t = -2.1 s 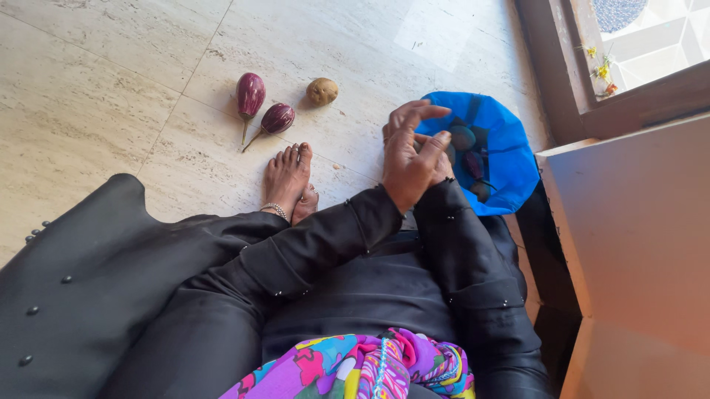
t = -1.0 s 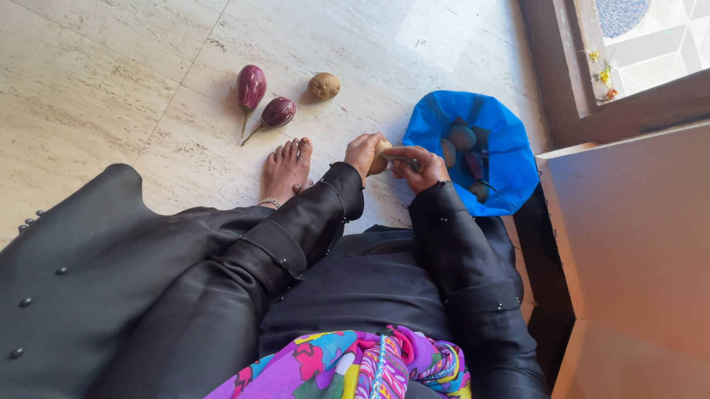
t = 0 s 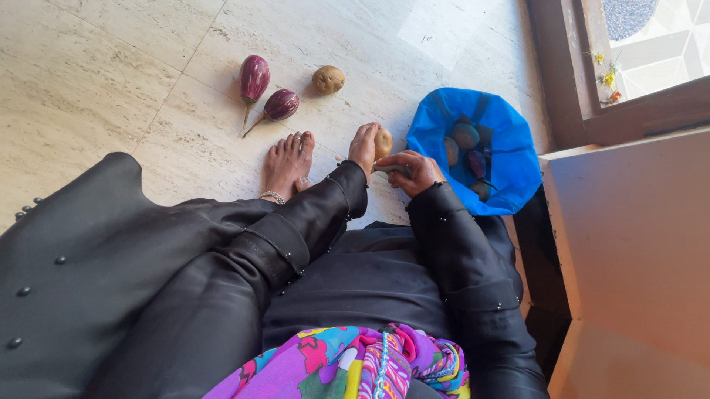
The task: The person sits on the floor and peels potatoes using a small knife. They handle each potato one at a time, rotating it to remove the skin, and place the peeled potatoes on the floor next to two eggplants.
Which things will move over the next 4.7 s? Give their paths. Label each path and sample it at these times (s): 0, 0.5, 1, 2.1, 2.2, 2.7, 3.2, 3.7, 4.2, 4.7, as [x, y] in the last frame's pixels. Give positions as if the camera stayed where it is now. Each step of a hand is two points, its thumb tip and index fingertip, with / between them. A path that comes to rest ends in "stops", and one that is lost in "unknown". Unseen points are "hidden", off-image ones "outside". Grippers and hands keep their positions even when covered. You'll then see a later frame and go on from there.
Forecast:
small grey knife-like scraper: [392, 168] [412, 150] [402, 162] [413, 150] [411, 152] [395, 168] [408, 152] [396, 168] [409, 151] [410, 153]
left hand: [372, 119]/[381, 118] [390, 127]/[397, 142] [397, 132]/[376, 133] [381, 125]/[389, 142] [375, 124]/[386, 138] [369, 127]/[383, 130] [379, 125]/[391, 149] [386, 134]/[375, 137] [389, 137]/[391, 153] [376, 129]/[387, 146]
right hand: [395, 177]/[381, 164] [406, 158]/[406, 132] [402, 171]/[391, 152] [410, 156]/[405, 143] [410, 157]/[402, 144] [401, 174]/[387, 163] [403, 162]/[400, 140] [401, 175]/[386, 162] [411, 158]/[404, 142] [409, 161]/[400, 145]

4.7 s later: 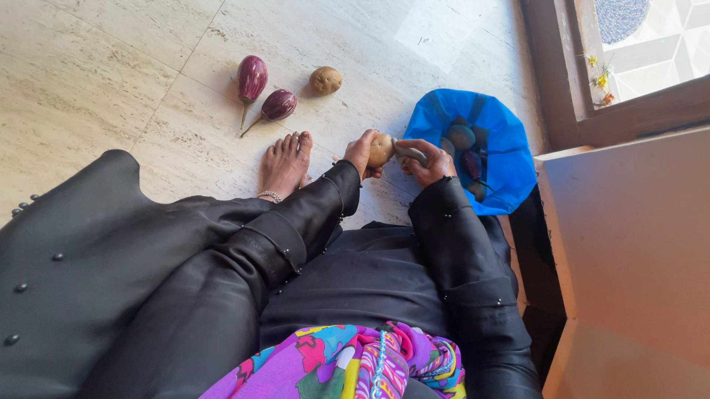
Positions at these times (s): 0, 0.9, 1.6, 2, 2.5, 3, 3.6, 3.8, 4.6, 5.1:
light brown potato: [379, 150] [380, 160] [378, 149] [383, 153] [385, 156] [378, 146] [378, 163] stops
small grey knife-like scraper: [408, 152] [406, 152] [403, 161] [395, 165] [407, 152] [392, 168] [401, 157] [405, 155] [396, 167] [405, 158]
left hand: [375, 128]/[385, 145] [382, 135]/[385, 153] [373, 131]/[378, 135] [378, 139]/[387, 143] [385, 133]/[392, 157] [385, 130]/[377, 139] [387, 142]/[386, 160] [385, 142]/[391, 158] [381, 144]/[377, 149] [382, 140]/[389, 157]
right hand: [407, 160]/[399, 144] [411, 158]/[401, 145] [401, 165]/[393, 156] [398, 168]/[390, 159] [419, 154]/[404, 140] [404, 167]/[387, 160] [413, 160]/[397, 151] [413, 159]/[399, 149] [402, 171]/[389, 164] [404, 165]/[399, 152]

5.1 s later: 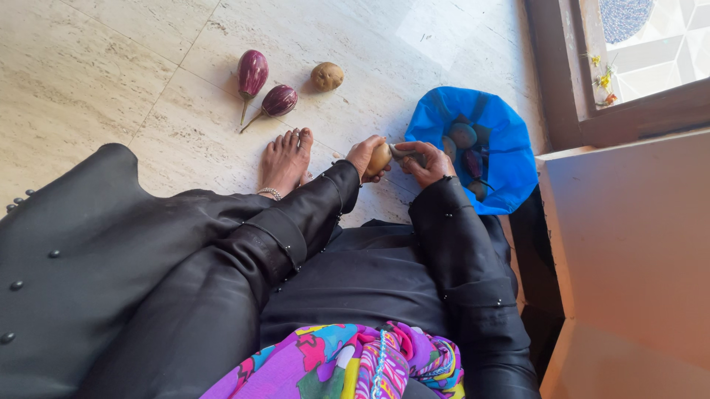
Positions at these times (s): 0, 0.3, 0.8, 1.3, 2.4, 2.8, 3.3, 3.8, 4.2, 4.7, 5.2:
small grey knife-like scraper: [406, 154] [400, 161] [394, 162] [405, 156] [402, 157] [404, 161] [395, 168] [404, 154] [400, 156] [394, 167] [406, 152]
right hand: [405, 160]/[399, 148] [400, 166]/[392, 157] [401, 165]/[394, 157] [405, 161]/[399, 150] [404, 160]/[398, 152] [399, 168]/[395, 155] [398, 172]/[392, 163] [405, 156]/[401, 146] [412, 162]/[399, 151] [409, 170]/[391, 162] [415, 160]/[405, 143]

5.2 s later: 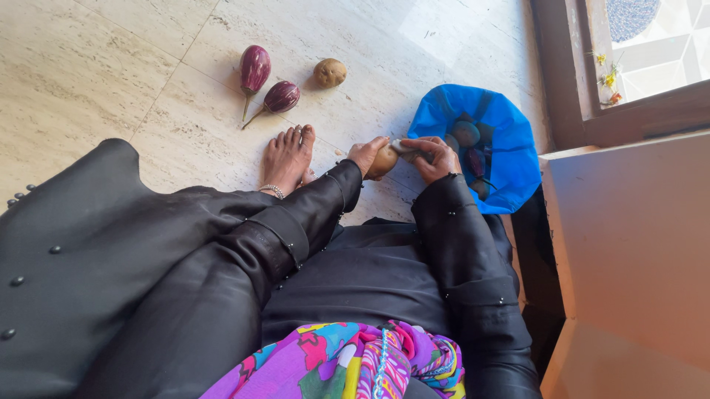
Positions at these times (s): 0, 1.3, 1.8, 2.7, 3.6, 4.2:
light brown potato: [383, 161] [384, 156] [383, 159] [378, 145] [381, 154] [382, 162]
small grey knife-like scraper: [407, 150] [394, 165] [407, 149] [396, 165] [406, 159] [405, 153]
left hand: [386, 136]/[387, 150] [380, 137]/[389, 148] [386, 131]/[392, 158] [396, 145]/[371, 140] [379, 132]/[389, 148] [381, 138]/[389, 156]
right hand: [416, 158]/[405, 141] [395, 171]/[393, 158] [407, 155]/[402, 140] [405, 174]/[391, 165] [412, 165]/[399, 155] [413, 159]/[398, 150]

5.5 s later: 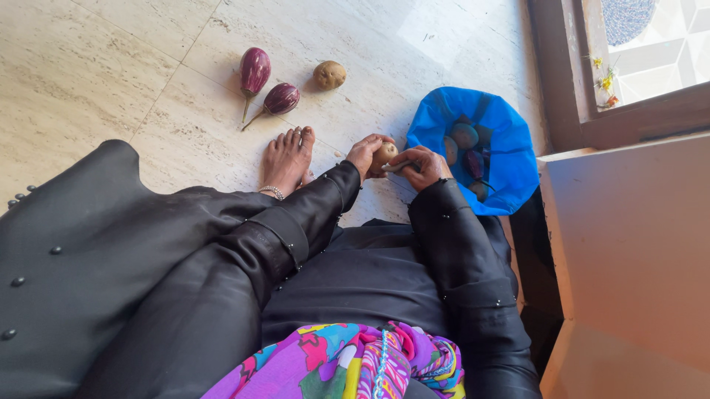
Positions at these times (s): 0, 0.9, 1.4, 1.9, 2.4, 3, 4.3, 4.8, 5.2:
light brown potato: [384, 156] [384, 154] [378, 142] [384, 161] [389, 160] [382, 149] [367, 121] [336, 28] [342, 34]
small grey knife-like scraper: [397, 166] [411, 152] [402, 162] [400, 163] [410, 150] [406, 157] [420, 139] [424, 125] [424, 122]
left hand: [378, 139]/[391, 141] [384, 130]/[395, 150] [392, 148]/[380, 132] [391, 180]/[389, 154] [396, 159]/[398, 156] [379, 126]/[382, 138] [375, 131]/[364, 105] [336, 50]/[343, 15] [344, 56]/[359, 32]
right hand: [406, 169]/[393, 162] [406, 159]/[405, 146] [402, 169]/[398, 158] [406, 168]/[397, 158] [411, 154]/[407, 143] [405, 166]/[401, 152] [429, 147]/[419, 134] [431, 131]/[421, 118] [430, 129]/[419, 113]

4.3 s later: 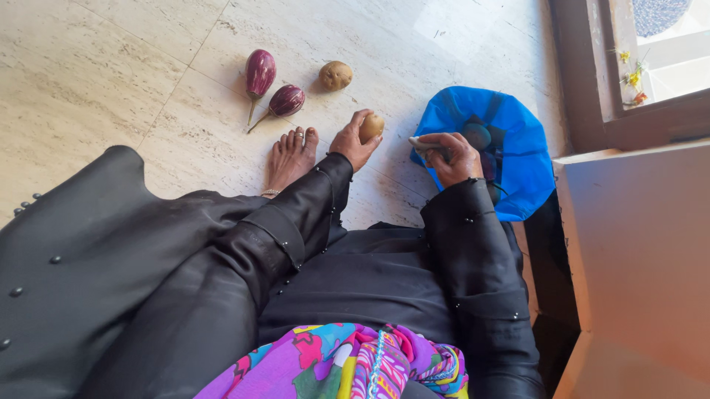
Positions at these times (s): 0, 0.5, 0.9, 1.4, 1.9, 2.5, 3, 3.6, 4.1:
light brown potato: [371, 127] [338, 36] [345, 42] [351, 62] stops
small grey knife-like scraper: [424, 145] [427, 131] [426, 128] [442, 123] hidden hidden hidden [441, 151] [437, 153]
light brown potato: hidden hidden hidden hidden hidden [461, 160] [425, 157] [402, 161] [396, 161]
left hand: [379, 136]/[368, 110] [340, 57]/[345, 22] [348, 62]/[363, 38] [400, 135]/[392, 100] [409, 233]/[424, 206] [415, 204]/[413, 200] [422, 130]/[424, 131] [405, 135]/[412, 147] [402, 133]/[408, 158]
right hand: [433, 153]/[422, 140] [434, 138]/[423, 124] [433, 136]/[422, 120] [442, 130]/[444, 121] [470, 155]/[475, 146] [453, 176]/[474, 149] [412, 166]/[434, 138] [437, 155]/[440, 136] [433, 153]/[429, 140]

